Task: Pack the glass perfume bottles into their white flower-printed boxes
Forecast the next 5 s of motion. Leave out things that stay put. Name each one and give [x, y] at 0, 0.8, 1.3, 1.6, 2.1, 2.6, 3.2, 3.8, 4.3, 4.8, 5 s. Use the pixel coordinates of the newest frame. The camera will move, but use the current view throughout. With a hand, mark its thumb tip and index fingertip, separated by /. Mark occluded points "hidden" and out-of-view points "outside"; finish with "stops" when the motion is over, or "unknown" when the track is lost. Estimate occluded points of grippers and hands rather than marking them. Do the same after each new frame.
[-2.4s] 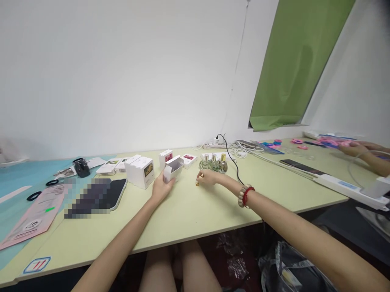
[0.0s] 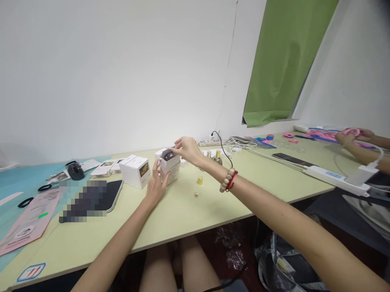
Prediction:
round glass perfume bottle: [169, 155] [175, 151] [183, 181] [183, 182] [184, 182] [183, 182] [184, 183] [185, 184] [185, 186] stops
small gold spray nozzle: [196, 195] [196, 195] [196, 195] [196, 195] [193, 196] [185, 173] [180, 173] [181, 174] [180, 178] [180, 179] [183, 180]
left hand: [169, 175]/[158, 161] [161, 169]/[161, 164] [162, 171]/[165, 170] [164, 171]/[162, 166] [186, 188]/[185, 179] [183, 184]/[182, 177] [182, 182]/[176, 183] [183, 186]/[179, 182] stops
right hand: [172, 150]/[175, 153] [176, 141]/[178, 143] [182, 172]/[185, 177] [185, 184]/[189, 177] [196, 196]/[195, 194] [192, 175]/[187, 171] [183, 172]/[180, 172] [182, 176]/[182, 172] [183, 176]/[184, 175] stops

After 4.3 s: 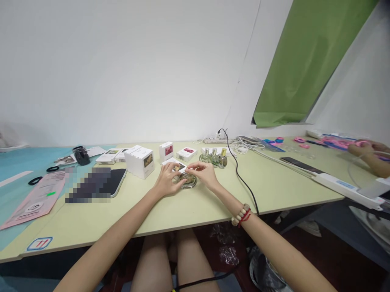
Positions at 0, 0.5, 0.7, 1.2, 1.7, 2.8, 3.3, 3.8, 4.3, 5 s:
white box with yellow flower print: [172, 162] [172, 162] [172, 162] [172, 162] [172, 162] [172, 162] [172, 162] [179, 162] [190, 159] [161, 164]
round glass perfume bottle: [188, 180] [186, 181] [187, 181] [187, 183] [186, 183] [187, 182] [185, 181] [192, 184] [204, 146] [170, 152]
gold bottle cap: hidden hidden hidden hidden hidden [195, 168] [189, 171] [193, 170] [213, 128] [175, 142]
left hand: [185, 181]/[183, 177] [184, 182]/[182, 177] [184, 182]/[182, 178] [183, 182]/[183, 178] [183, 183]/[182, 178] [190, 185]/[186, 168] [178, 179]/[182, 168] [180, 179]/[186, 169] [187, 168]/[193, 158] [165, 175]/[162, 161]
right hand: [187, 171]/[188, 169] [188, 171]/[187, 170] [189, 171]/[186, 169] [187, 174]/[189, 164] [188, 174]/[188, 166] [198, 168]/[196, 162] [187, 174]/[187, 170] [189, 183]/[189, 163] [205, 139]/[213, 122] [173, 152]/[173, 136]

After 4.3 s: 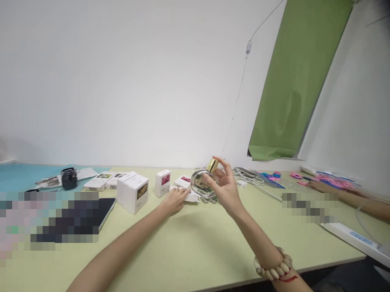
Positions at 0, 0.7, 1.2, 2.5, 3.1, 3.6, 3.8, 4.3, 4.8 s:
white box with yellow flower print: [188, 195] [161, 208] [155, 204] [161, 204] stops
round glass perfume bottle: [204, 182] [168, 186] [163, 193] hidden hidden hidden hidden hidden hidden
gold bottle cap: [213, 165] [174, 176] [169, 184] hidden hidden hidden hidden hidden hidden
left hand: [183, 202]/[191, 191] [158, 212]/[157, 194] [159, 205]/[157, 193] [159, 204]/[165, 199] [161, 201]/[165, 192] [162, 201]/[164, 187] [160, 202]/[164, 198] [163, 207]/[163, 199] [165, 207]/[165, 202]
right hand: [205, 176]/[212, 158] [171, 187]/[172, 169] [166, 194]/[168, 177] [179, 200]/[177, 198] [178, 200]/[180, 190] [177, 202]/[175, 196] [178, 191]/[176, 183] [175, 198]/[170, 194] [175, 200]/[168, 196]

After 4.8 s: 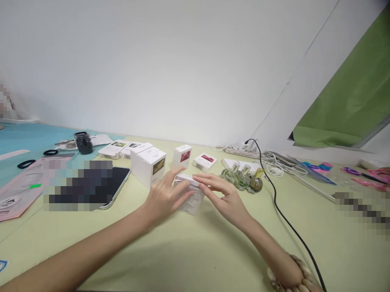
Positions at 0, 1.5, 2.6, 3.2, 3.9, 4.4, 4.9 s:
white box with yellow flower print: [190, 195] [193, 162] [196, 150] stops
white box with yellow flower print: [155, 167] [155, 167] [159, 167] [184, 169] [193, 166] [193, 160] [193, 160]
white box with light green flower print: [146, 164] [146, 164] [146, 164] [146, 164] [156, 161] [176, 179] [175, 185]
left hand: [189, 192]/[189, 185] [200, 162]/[193, 145] [160, 170]/[150, 164] [178, 173]/[171, 156] [156, 169]/[151, 159] [182, 194]/[172, 164] [176, 193]/[175, 169]
right hand: [203, 187]/[194, 180] [191, 174]/[200, 158] [180, 178]/[177, 164] [183, 175]/[193, 157] [198, 165]/[205, 156] [179, 173]/[172, 174] [178, 187]/[176, 165]

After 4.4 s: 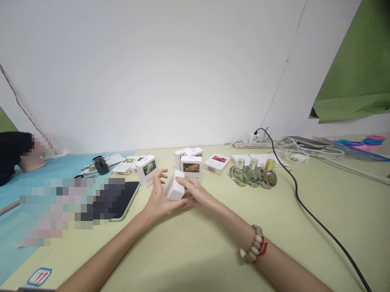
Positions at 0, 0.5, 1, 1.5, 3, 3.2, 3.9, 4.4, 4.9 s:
white box with light green flower print: [175, 186] [174, 192] [173, 186] [175, 186] [174, 197] stops
left hand: [184, 199]/[170, 172] [179, 199]/[172, 177] [177, 198]/[165, 174] [179, 198]/[162, 173] [163, 187]/[168, 181] [167, 190]/[172, 186] [166, 184]/[169, 184] [171, 193]/[170, 185] [173, 195]/[173, 184]
right hand: [177, 179]/[173, 182] [177, 194]/[175, 172] [183, 187]/[179, 182] [175, 191]/[176, 177] [179, 186]/[171, 183] [177, 193]/[171, 186] [181, 187]/[175, 183] [179, 188]/[178, 186] [180, 188]/[179, 189]

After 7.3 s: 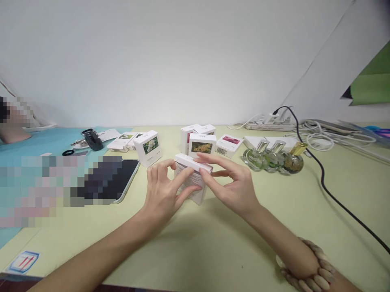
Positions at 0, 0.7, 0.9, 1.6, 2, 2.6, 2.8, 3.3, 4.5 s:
white box with light green flower print: [192, 178] [192, 184] [198, 196] [202, 174] [200, 157] [200, 148] stops
white box with dark green flower print: [148, 148] [148, 148] [148, 148] [156, 163] [168, 162] [174, 172] [179, 177] [181, 175] [179, 166]
left hand: [195, 184]/[192, 170] [193, 185]/[188, 166] [191, 181]/[198, 180] [164, 161]/[151, 137] [179, 169]/[161, 147] [185, 184]/[170, 155] [184, 185]/[179, 160] [182, 184]/[177, 161] [180, 180]/[169, 153]
right hand: [203, 171]/[197, 159] [204, 208]/[194, 153] [204, 223]/[191, 157] [193, 187]/[213, 150] [203, 166]/[215, 142] [181, 172]/[177, 150] [184, 184]/[177, 156] [190, 177]/[185, 153] [191, 172]/[184, 164]

